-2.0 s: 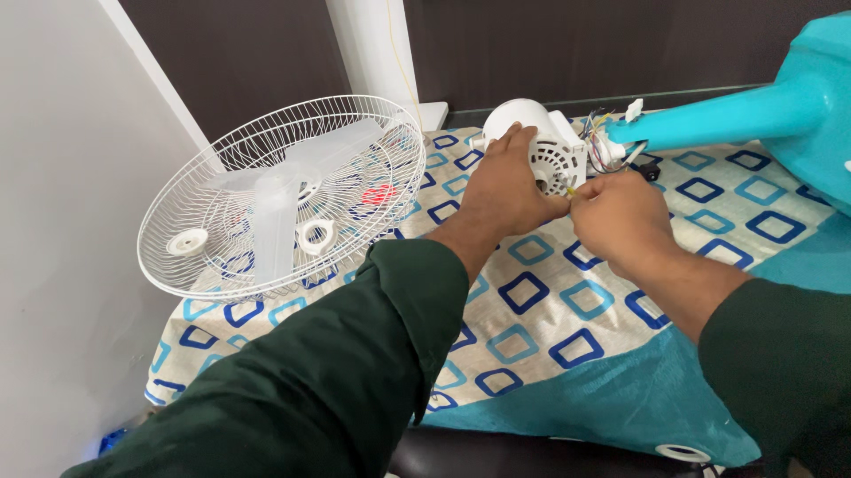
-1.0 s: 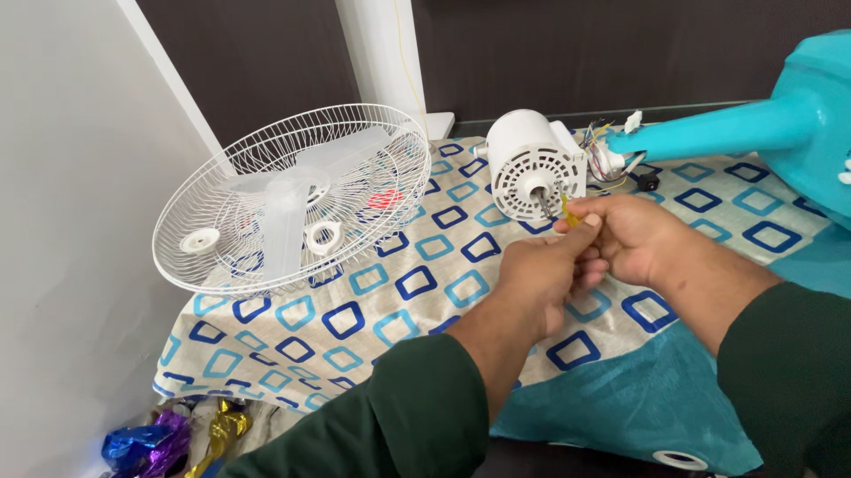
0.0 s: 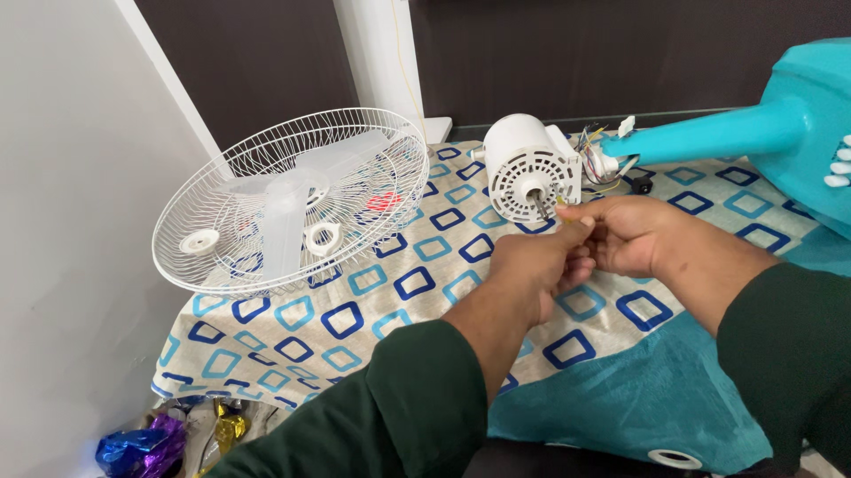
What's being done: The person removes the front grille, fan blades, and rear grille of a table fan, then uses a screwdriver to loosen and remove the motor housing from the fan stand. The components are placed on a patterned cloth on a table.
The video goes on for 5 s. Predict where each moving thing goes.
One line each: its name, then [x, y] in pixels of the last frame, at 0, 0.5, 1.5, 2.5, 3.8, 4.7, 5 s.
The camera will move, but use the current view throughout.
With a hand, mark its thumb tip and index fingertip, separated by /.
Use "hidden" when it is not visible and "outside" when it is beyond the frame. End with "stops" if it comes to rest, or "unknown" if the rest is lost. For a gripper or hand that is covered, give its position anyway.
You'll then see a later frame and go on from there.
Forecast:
left hand: [581, 223]/[584, 243] [561, 223]/[580, 225] [574, 221]/[586, 240] [564, 222]/[593, 234] [565, 217]/[591, 236] [564, 223]/[586, 244] [555, 223]/[583, 242]
right hand: [561, 203]/[558, 216] [572, 203]/[550, 215] [561, 207]/[562, 211] [572, 209]/[554, 225] [573, 205]/[560, 224] [569, 216]/[560, 234] [558, 206]/[542, 229]

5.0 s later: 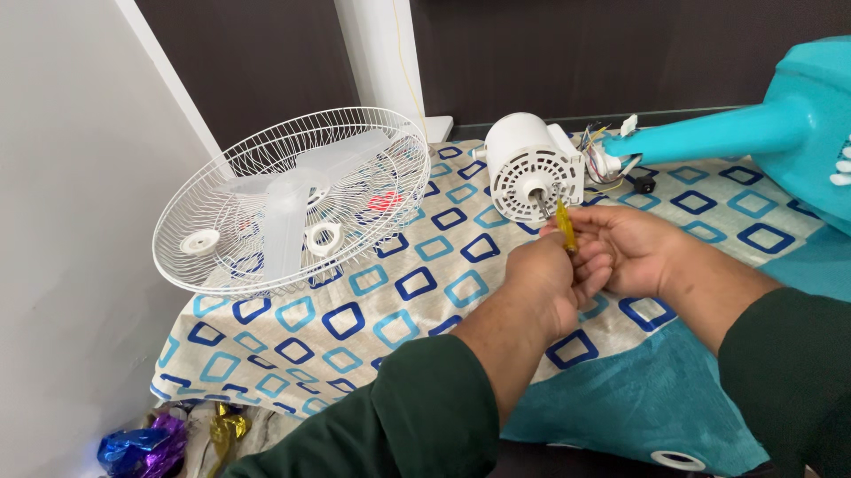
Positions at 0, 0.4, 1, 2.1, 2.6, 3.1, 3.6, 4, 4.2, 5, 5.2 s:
yellow-handled screwdriver: [565, 224] [564, 221] [566, 219] [463, 214] stops
left hand: [558, 222]/[586, 240] [566, 226]/[586, 240] [570, 237]/[591, 250] [459, 222]/[445, 229] stops
right hand: [561, 204]/[545, 228] [564, 201]/[554, 227] [570, 201]/[563, 224] [555, 179]/[547, 185] [563, 182]/[555, 189] [556, 180]/[551, 189] [555, 178]/[548, 189] [545, 176]/[542, 185] [559, 177]/[546, 184] [545, 179]/[541, 187] [557, 179]/[548, 187]

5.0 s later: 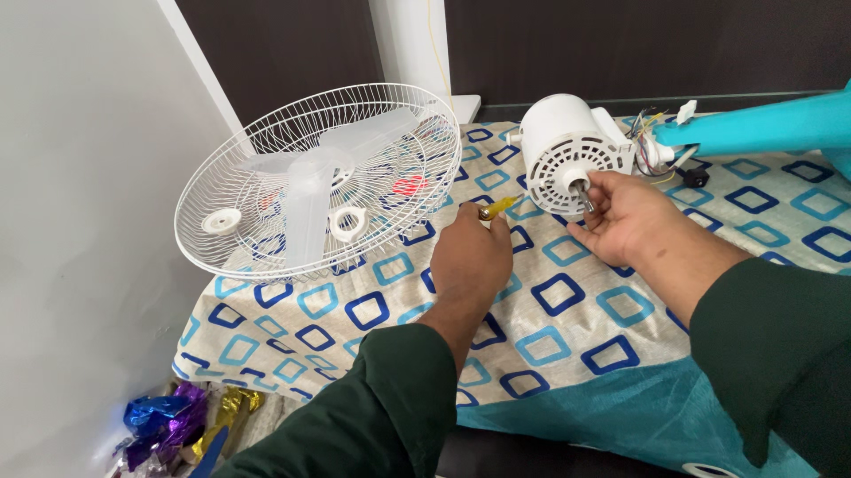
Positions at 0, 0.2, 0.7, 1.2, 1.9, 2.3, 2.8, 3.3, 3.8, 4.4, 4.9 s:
yellow-handled screwdriver: [500, 207] [499, 206] [499, 206] [499, 206] [508, 214] [508, 219] [508, 225] [508, 225] [506, 225] [511, 215] [558, 233]
small metal screw: [598, 175] [598, 175] [598, 176] [601, 190] [606, 208] [598, 248] [594, 264] hidden hidden hidden [477, 257]
left hand: [500, 217]/[482, 220] [500, 217]/[481, 220] [500, 217]/[482, 218] [501, 217]/[481, 219] [508, 224]/[489, 213] [551, 235]/[549, 219] [585, 261]/[585, 255] [557, 266]/[561, 257] [492, 252]/[479, 232] [517, 231]/[488, 229] [545, 237]/[559, 258]
right hand: [591, 171]/[586, 179] [605, 170]/[594, 179] [603, 169]/[593, 181] [596, 170]/[588, 179] [615, 201]/[614, 206] [599, 252]/[595, 245] [591, 264]/[592, 260] [584, 274]/[584, 270] [586, 270]/[588, 266] [590, 270]/[594, 265] [583, 226]/[563, 232]

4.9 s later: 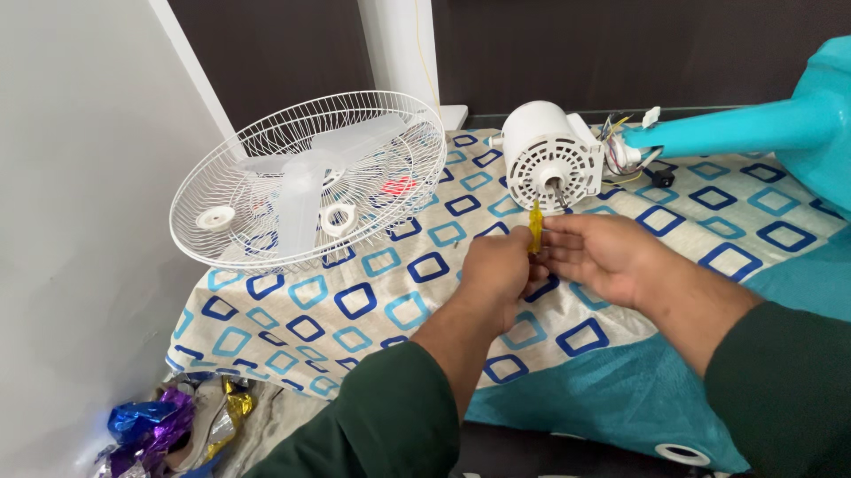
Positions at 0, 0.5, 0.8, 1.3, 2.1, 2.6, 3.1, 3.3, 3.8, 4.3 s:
left hand: [524, 229]/[538, 249] [528, 230]/[546, 249] [531, 228]/[550, 249] [561, 231]/[548, 252] [552, 213]/[560, 235] [529, 223]/[549, 222] [532, 218]/[552, 233] [557, 219]/[556, 239] [544, 216]/[558, 227] [543, 219]/[559, 225]
right hand: [560, 219]/[542, 226] [546, 201]/[524, 210] [545, 199]/[525, 207] [544, 198]/[530, 207] [559, 190]/[562, 218] [563, 186]/[564, 216] [539, 198]/[527, 219] [536, 200]/[531, 222] [545, 196]/[534, 220] [556, 200]/[538, 223]

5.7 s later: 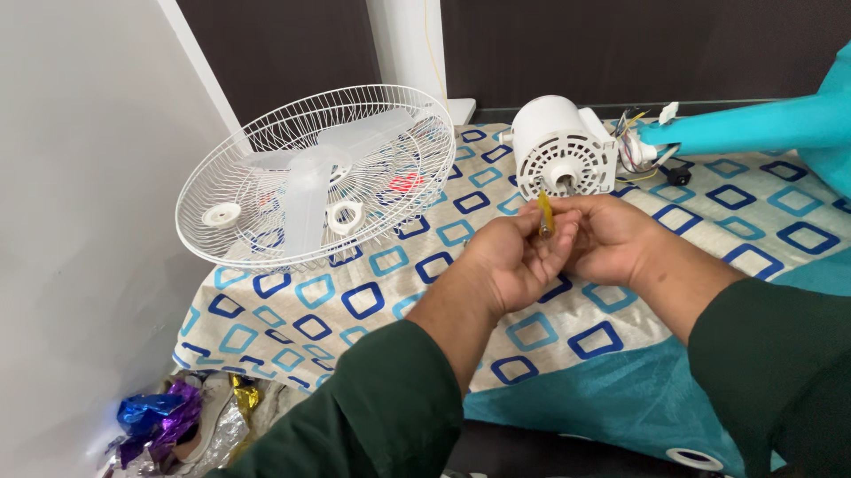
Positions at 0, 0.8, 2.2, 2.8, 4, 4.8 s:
yellow-handled screwdriver: [545, 214] [536, 215] [552, 236] [636, 207] stops
left hand: [532, 209]/[554, 215] [532, 208]/[550, 212] [531, 219]/[562, 241] [542, 178]/[549, 186] [534, 173]/[533, 177] [531, 173]/[531, 179]
right hand: [555, 200]/[539, 209] [546, 196]/[535, 206] [551, 209]/[532, 223] [622, 224]/[637, 222] [615, 226]/[631, 229] [616, 228]/[632, 230]

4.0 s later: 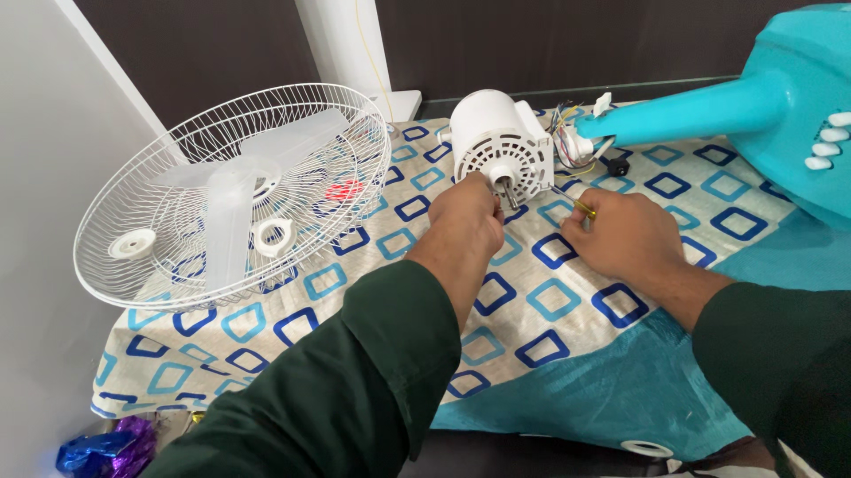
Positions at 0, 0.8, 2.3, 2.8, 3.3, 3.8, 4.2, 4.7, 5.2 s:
left hand: [482, 179]/[482, 182] [479, 179]/[480, 184] [481, 179]/[486, 179] [476, 177]/[484, 178] [484, 175]/[485, 180] [475, 174]/[483, 180] [483, 180]/[494, 180] [485, 179]/[493, 180] [493, 185]/[500, 193]

